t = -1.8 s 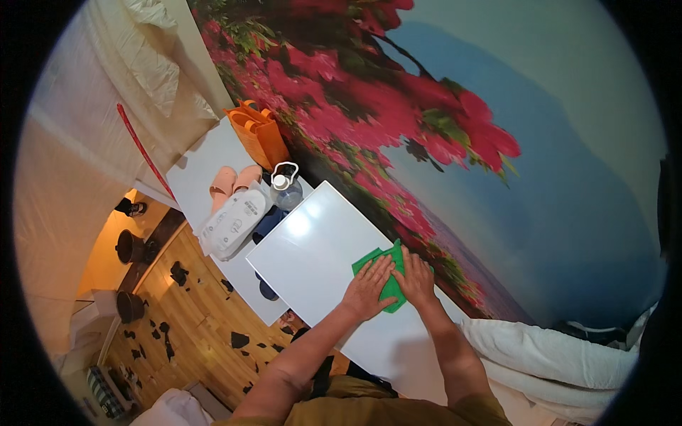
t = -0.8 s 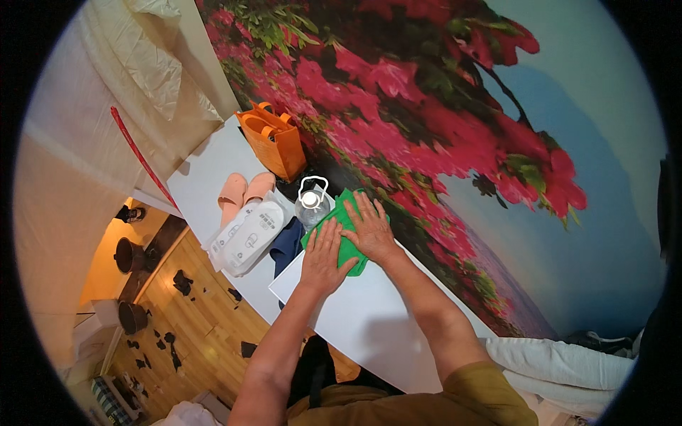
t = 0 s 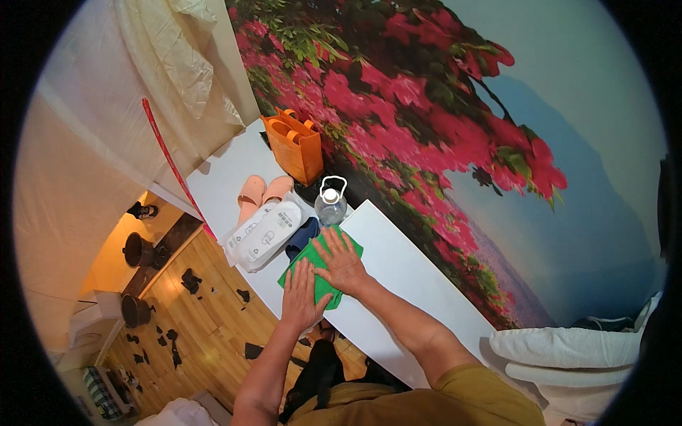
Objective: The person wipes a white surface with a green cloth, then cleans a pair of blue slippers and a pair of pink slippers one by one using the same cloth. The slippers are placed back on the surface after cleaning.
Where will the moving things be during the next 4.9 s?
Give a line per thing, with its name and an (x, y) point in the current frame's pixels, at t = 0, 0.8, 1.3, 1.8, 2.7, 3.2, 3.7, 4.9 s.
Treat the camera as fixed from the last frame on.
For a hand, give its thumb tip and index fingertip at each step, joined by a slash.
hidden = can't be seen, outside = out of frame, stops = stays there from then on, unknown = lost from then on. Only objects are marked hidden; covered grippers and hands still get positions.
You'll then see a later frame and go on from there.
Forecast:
green cloth: (321, 266) (363, 287) (408, 312) (460, 339) (359, 244) (346, 251) (347, 285) (385, 322)
left hand: (331, 294)/(311, 264) (371, 319)/(353, 290) (410, 345)/(400, 316) (450, 364)/(461, 336) (365, 274)/(352, 242) (340, 288)/(332, 255) (339, 310)/(335, 285) (330, 291)/(329, 294)
right hand: (316, 269)/(316, 240) (362, 295)/(361, 267) (406, 322)/(410, 296) (458, 344)/(475, 323) (359, 247)/(363, 219) (345, 254)/(350, 227) (347, 291)/(360, 265) (354, 342)/(376, 318)

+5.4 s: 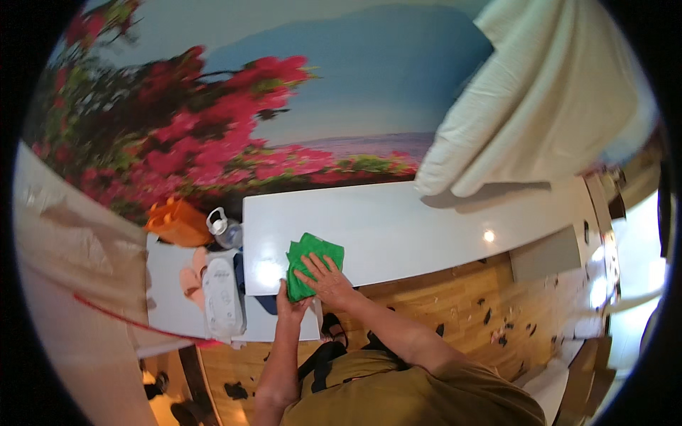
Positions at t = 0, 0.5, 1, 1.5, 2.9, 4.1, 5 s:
green cloth: (313, 263) (381, 256) (378, 255) (305, 262) (257, 280) (319, 363) (312, 345)
blue slipper: (239, 271) (239, 271) (239, 271) (239, 271) (239, 271) (255, 279) (243, 286)
blue slipper: (283, 308) (283, 308) (283, 308) (283, 308) (283, 308) (283, 308) (247, 292)
left hand: (281, 278)/(297, 277) (277, 278)/(295, 279) (287, 279)/(308, 281) (289, 288)/(306, 286) (247, 300)/(253, 298) (295, 299)/(261, 287) (243, 312)/(235, 306)
right hand: (317, 295)/(299, 270) (374, 288)/(368, 258) (373, 284)/(364, 259) (310, 289)/(289, 274) (257, 308)/(244, 289) (319, 363)/(325, 357) (314, 344)/(317, 335)

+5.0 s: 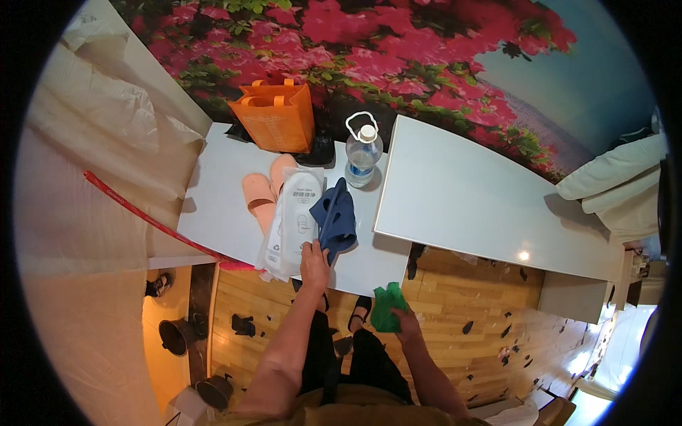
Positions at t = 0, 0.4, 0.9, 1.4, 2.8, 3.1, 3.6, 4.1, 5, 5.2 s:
green cloth: (388, 307) (400, 301) (398, 306) (362, 417) outside (535, 414) (527, 330) (408, 368) (457, 318) (466, 326)
blue slipper: (331, 218) (312, 231) (342, 242) (403, 182) (420, 239) (441, 271) (427, 275) (383, 238) (343, 241) (291, 231)
blue slipper: (345, 227) (351, 256) stops
left hand: (326, 250)/(318, 241) (303, 250)/(298, 243) (319, 263)/(364, 281) (270, 311)/(370, 298) (395, 399)/(417, 327) (419, 412)/(432, 327) (423, 399)/(420, 314) (375, 351)/(392, 281) (261, 354)/(384, 312) (200, 335)/(351, 318)
right hand: (394, 307)/(394, 297) (406, 300)/(403, 287) (391, 333)/(400, 288) outside outside/(522, 411) (562, 425)/(611, 322) (538, 369)/(544, 272) (387, 407)/(434, 304) (520, 302)/(487, 272) (533, 308)/(503, 274)

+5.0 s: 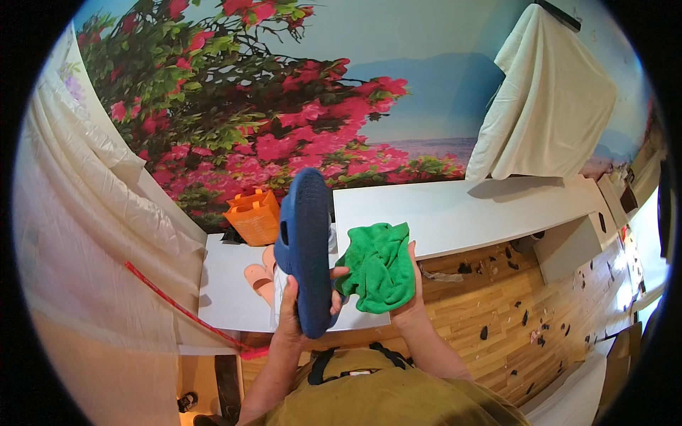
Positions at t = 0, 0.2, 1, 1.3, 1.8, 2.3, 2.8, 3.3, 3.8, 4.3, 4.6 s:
green cloth: (378, 265) (381, 264) (357, 281) (331, 264) (351, 272) (348, 272) (335, 280) (344, 284) (357, 275) (365, 293) (375, 286)
blue slipper: (307, 250) (281, 252) (286, 284) (337, 312) (267, 308) (243, 322) (233, 326) (233, 349) (255, 322) (288, 315) (299, 316)
left hand: (274, 274)/(326, 261) (248, 280)/(311, 265) (305, 300)/(328, 291) (326, 300)/(330, 284) (305, 298)/(314, 311) (290, 302)/(312, 307) (280, 306)/(303, 315) (288, 328)/(320, 319) (295, 308)/(313, 310) (315, 319)/(328, 324) (317, 320)/(336, 327)
right hand: (414, 243)/(378, 234) (419, 239)/(381, 228) (379, 255)/(346, 253) (356, 274)/(335, 273) (396, 245)/(359, 238) (374, 280)/(367, 259) (363, 293)/(355, 262) (376, 273)/(366, 256) (374, 274)/(370, 252) (380, 268)/(377, 257) (386, 258)/(381, 253)

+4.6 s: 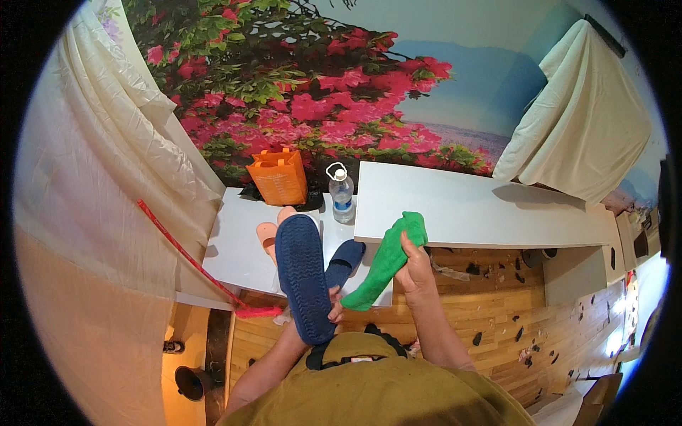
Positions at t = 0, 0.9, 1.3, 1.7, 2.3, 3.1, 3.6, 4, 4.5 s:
green cloth: (387, 261) (381, 258) (383, 267) (373, 270) (351, 286) (297, 249) (350, 235) (334, 240) (342, 201)
blue slipper: (305, 278) (295, 294) (297, 306) (296, 295) (298, 274) (289, 226) (300, 226) (285, 228) (305, 227)
left hand: (322, 285)/(339, 295) (335, 295)/(350, 312) (335, 300)/(341, 322) (335, 292)/(340, 309) (308, 288)/(333, 281) (285, 245)/(296, 237) (297, 246)/(288, 219) (288, 243)/(269, 217) (312, 250)/(304, 228)
right hand: (404, 233)/(400, 228) (405, 242)/(394, 227) (414, 242)/(402, 232) (384, 271)/(376, 260) (348, 315)/(337, 294) (294, 272)/(311, 227) (323, 256)/(333, 245) (316, 257)/(320, 247) (326, 219)/(324, 226)

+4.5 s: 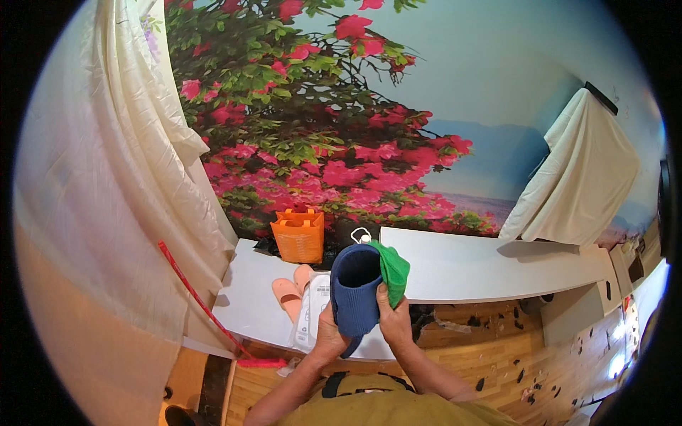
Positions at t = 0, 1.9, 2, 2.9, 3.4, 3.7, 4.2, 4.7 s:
green cloth: (393, 271) (368, 309) (369, 311) (425, 286) (351, 352) (406, 304) (380, 321) (375, 309)
blue slipper: (356, 292) (355, 340) (354, 343) (356, 312) (350, 293) (343, 301) (346, 304) (355, 276)
left hand: (362, 313)/(354, 293) (372, 334)/(354, 295) (372, 331)/(352, 291) (348, 331)/(363, 301) (331, 302)/(354, 292) (333, 305)/(347, 291) (347, 312)/(338, 286) (373, 319)/(333, 281)
right hand: (381, 286)/(373, 291) (366, 325)/(368, 308) (365, 328)/(367, 312) (418, 294)/(419, 284) (354, 357)/(354, 338) (407, 307)/(409, 287) (370, 330)/(370, 315) (363, 340)/(360, 314)

